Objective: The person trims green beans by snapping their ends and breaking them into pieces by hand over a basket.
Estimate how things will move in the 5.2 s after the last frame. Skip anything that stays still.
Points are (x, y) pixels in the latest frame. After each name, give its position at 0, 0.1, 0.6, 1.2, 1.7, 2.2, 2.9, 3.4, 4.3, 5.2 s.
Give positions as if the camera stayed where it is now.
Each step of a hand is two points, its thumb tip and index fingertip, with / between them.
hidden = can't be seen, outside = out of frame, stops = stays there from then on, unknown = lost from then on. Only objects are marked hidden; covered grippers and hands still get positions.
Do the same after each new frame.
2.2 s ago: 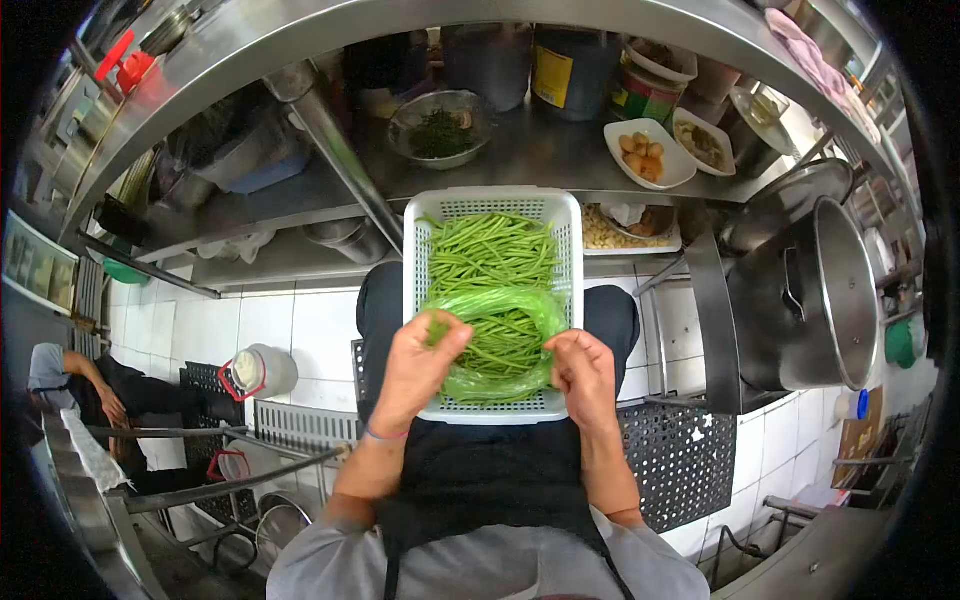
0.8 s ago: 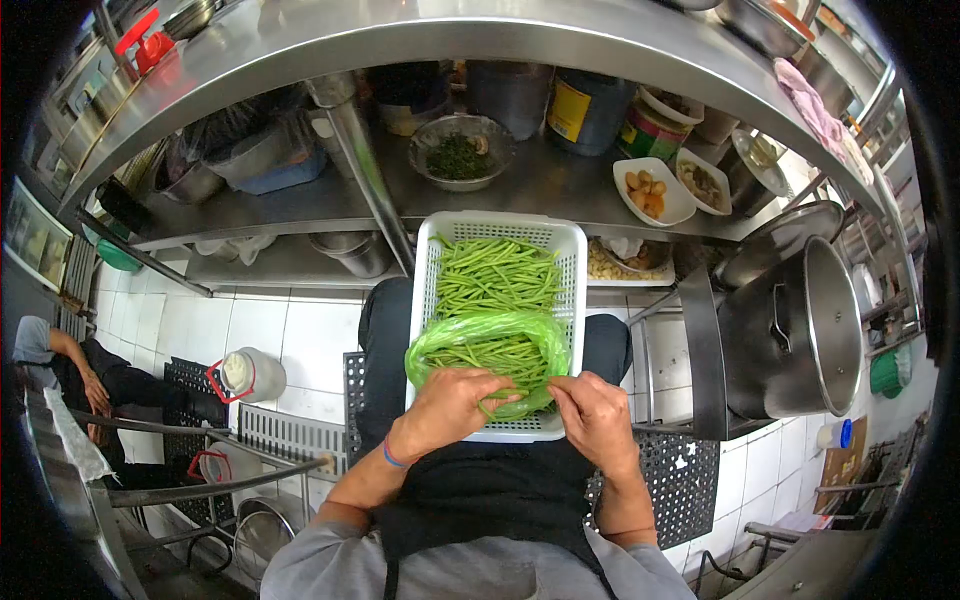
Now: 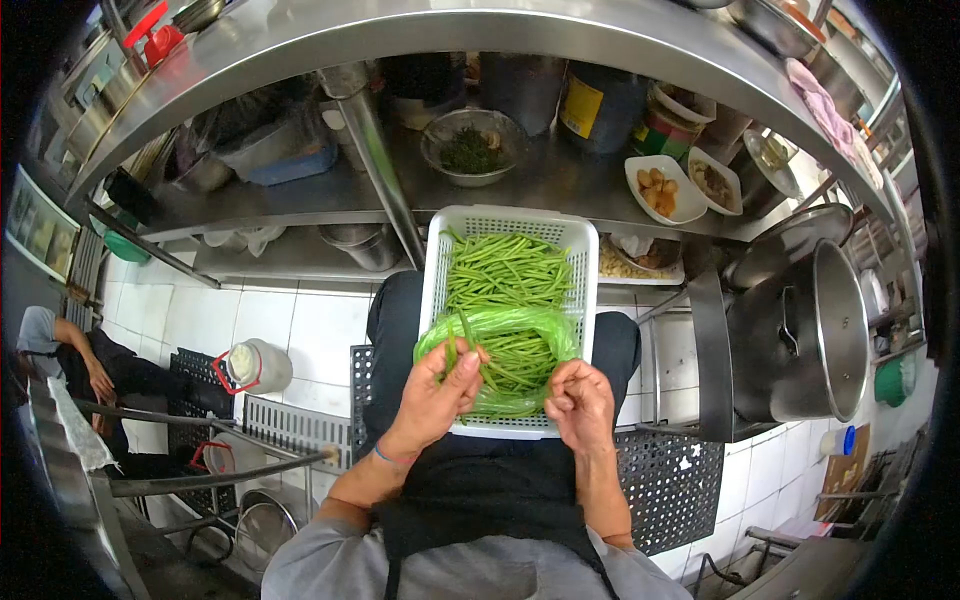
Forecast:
bunch of green beans: (458, 349) (456, 348) (471, 354) (429, 365) (437, 352) (493, 389) (490, 388) (477, 363) (423, 360) (434, 348)
left hand: (476, 358)/(486, 364) (470, 352)/(480, 358) (487, 356)/(494, 360) (454, 363)/(458, 376) (468, 360)/(463, 366) (506, 393)/(504, 376) (521, 397)/(521, 389) (496, 359)/(502, 354) (430, 330)/(438, 355) (459, 346)/(460, 355)
right hand: (568, 374)/(557, 376) (538, 385)/(519, 384) (506, 398)/(496, 393) (552, 381)/(542, 379) (527, 382)/(535, 380) (542, 393)/(546, 388) (584, 366)/(577, 369) (506, 398)/(494, 403) (554, 387)/(548, 386) (539, 374)/(538, 366)

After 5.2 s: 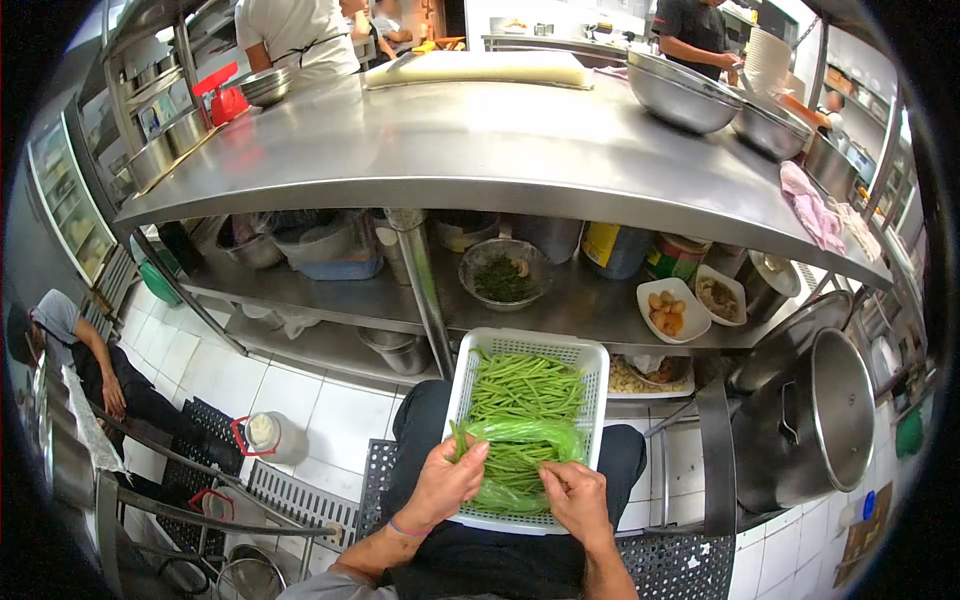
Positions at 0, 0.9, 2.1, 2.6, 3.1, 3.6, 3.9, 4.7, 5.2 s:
bunch of green beans: (459, 447) (469, 457) (492, 473) (501, 483) (494, 489) (484, 492) (442, 455) (468, 460) (475, 463)
left hand: (480, 447)/(480, 455) (497, 456)/(498, 455) (516, 472)/(516, 470) (519, 488)/(514, 499) (507, 480)/(500, 489) (507, 485)/(501, 497) (444, 443)/(460, 452) (495, 470)/(491, 464) (500, 468)/(498, 465)
right hand: (547, 475)/(547, 469) (516, 489)/(519, 483) (535, 484)/(530, 489) (550, 484)/(540, 476) (525, 491)/(522, 482) (579, 473)/(568, 480) (566, 477)/(561, 480) (546, 490)/(546, 485) (519, 500)/(508, 500)

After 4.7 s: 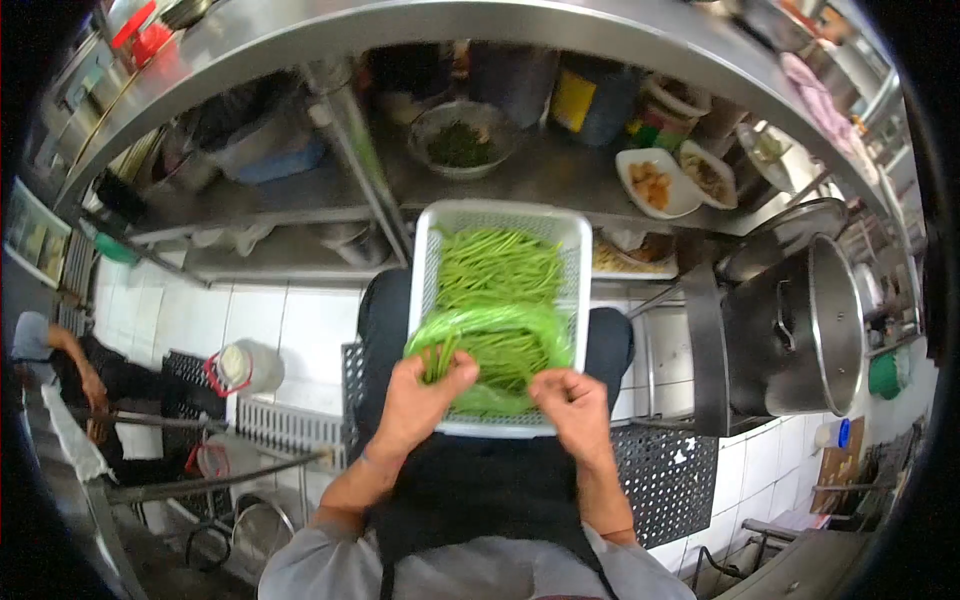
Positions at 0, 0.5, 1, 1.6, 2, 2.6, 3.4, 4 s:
bunch of green beans: (438, 361) (447, 365) (444, 368) (471, 380) (469, 395) (471, 380) (474, 383) (442, 381)
left hand: (471, 371)/(466, 364) (476, 369)/(474, 364) (478, 370)/(476, 366) (506, 385)/(502, 369) (506, 399)/(501, 396) (498, 386)/(502, 383) (501, 380)/(499, 395) (451, 343)/(451, 378)
right hand: (532, 390)/(531, 383) (503, 404)/(490, 403) (505, 399)/(489, 396) (521, 379)/(514, 379) (567, 374)/(563, 378) (512, 390)/(507, 366) (517, 385)/(512, 376) (532, 355)/(519, 355)

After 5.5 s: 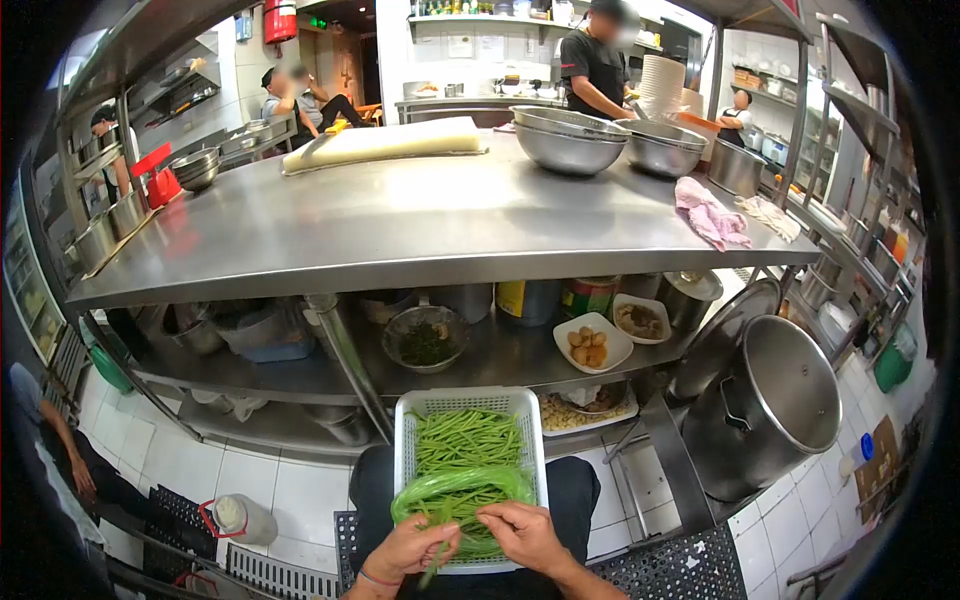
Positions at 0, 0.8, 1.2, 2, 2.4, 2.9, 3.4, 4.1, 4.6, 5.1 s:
bunch of green beans: (437, 550) (419, 507) (415, 506) (427, 519) (404, 507) (407, 506) (425, 500) (424, 509) (449, 512) (417, 501)
left hand: (451, 522)/(452, 541) (437, 505)/(441, 512) (429, 497)/(432, 495) (450, 517)/(451, 514) (414, 502)/(417, 517) (422, 508)/(426, 502) (444, 509)/(441, 485) (446, 509)/(451, 502) (469, 513)/(469, 505) (435, 496)/(443, 500)
right hand: (484, 519)/(481, 510) (492, 516)/(482, 516) (459, 536)/(446, 539) (474, 526)/(469, 528) (495, 503)/(492, 503) (477, 503)/(490, 502) (472, 506)/(484, 499) (477, 504)/(481, 500) (474, 507)/(472, 505) (466, 518)/(457, 505)

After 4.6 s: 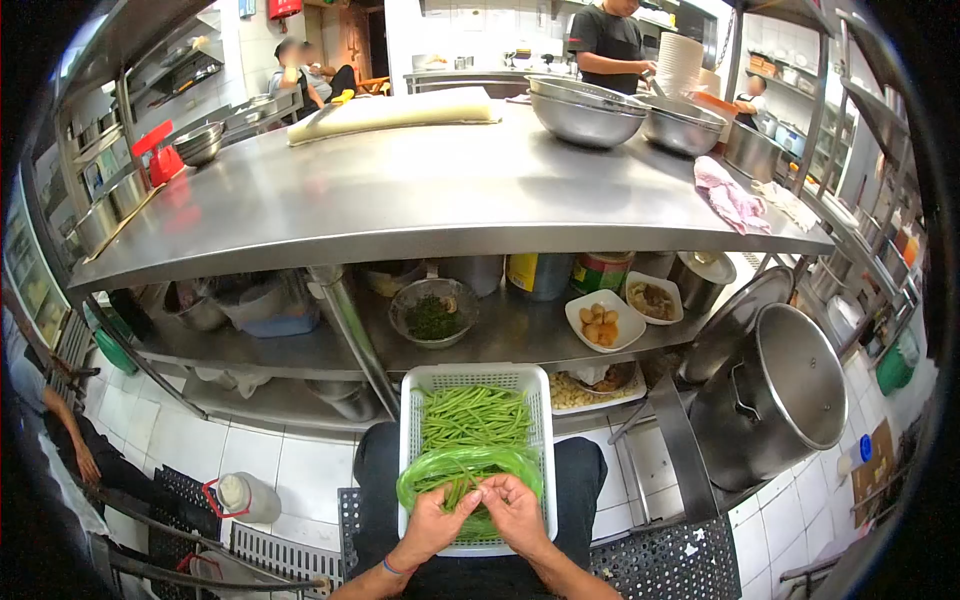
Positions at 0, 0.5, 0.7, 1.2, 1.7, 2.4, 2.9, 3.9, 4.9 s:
bunch of green beans: (456, 493) (424, 483) (406, 479) (410, 481) (411, 518) (440, 507) (438, 501) (424, 494) (415, 486)
left hand: (477, 495)/(476, 486) (442, 478)/(450, 482) (425, 472)/(436, 476) (428, 475)/(441, 479) (437, 517)/(441, 524) (461, 506)/(460, 517) (455, 494)/(449, 512) (432, 486)/(442, 501) (440, 486)/(443, 489)
right hand: (482, 489)/(479, 487) (473, 501)/(464, 487) (465, 514)/(457, 507) (472, 508)/(467, 506) (511, 493)/(505, 495) (490, 500)/(478, 485) (492, 506)/(484, 500) (530, 491)/(528, 492) (496, 495)/(497, 486)

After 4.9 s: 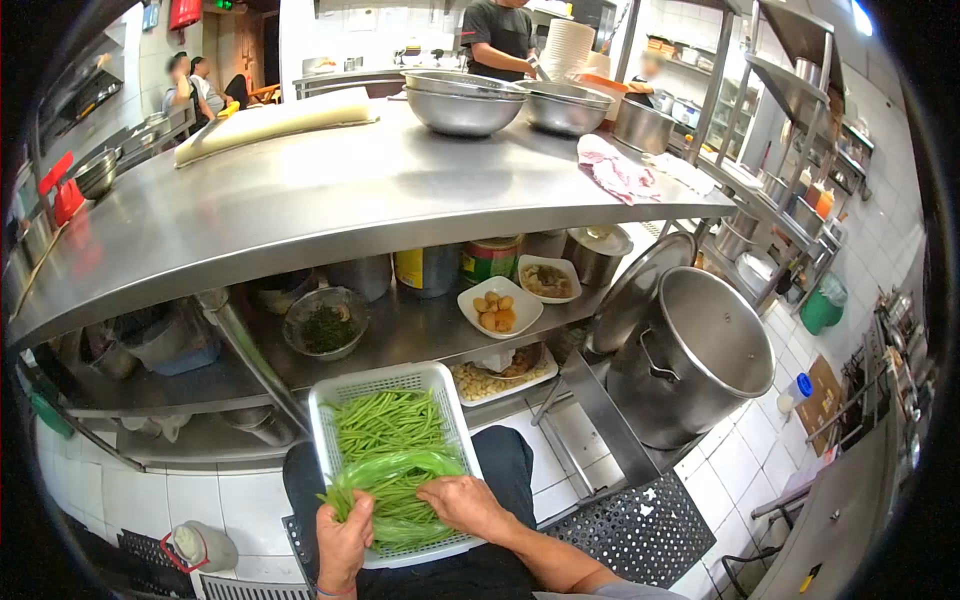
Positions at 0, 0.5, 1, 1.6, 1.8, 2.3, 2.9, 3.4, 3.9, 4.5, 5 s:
bunch of green beans: (341, 502) (336, 500) (370, 514) (358, 515) (369, 521) (372, 517) (369, 517) (376, 517) (407, 531) (351, 504) (324, 496)
left hand: (365, 499)/(368, 501) (362, 497)/(363, 500) (398, 513)/(398, 508) (386, 512)/(378, 511) (401, 519)/(393, 521) (396, 519)/(390, 524) (387, 515)/(387, 518) (395, 515)/(395, 523) (433, 541)/(430, 547) (369, 504)/(373, 510) (343, 498)/(349, 506)
right hand: (423, 497)/(423, 488) (446, 506)/(447, 498) (417, 521)/(408, 521) (413, 526)/(405, 529) (417, 521)/(415, 523) (448, 498)/(442, 501) (411, 524)/(403, 516) (412, 522)/(409, 515) (443, 492)/(439, 493) (418, 508)/(420, 497) (421, 506)/(420, 500)

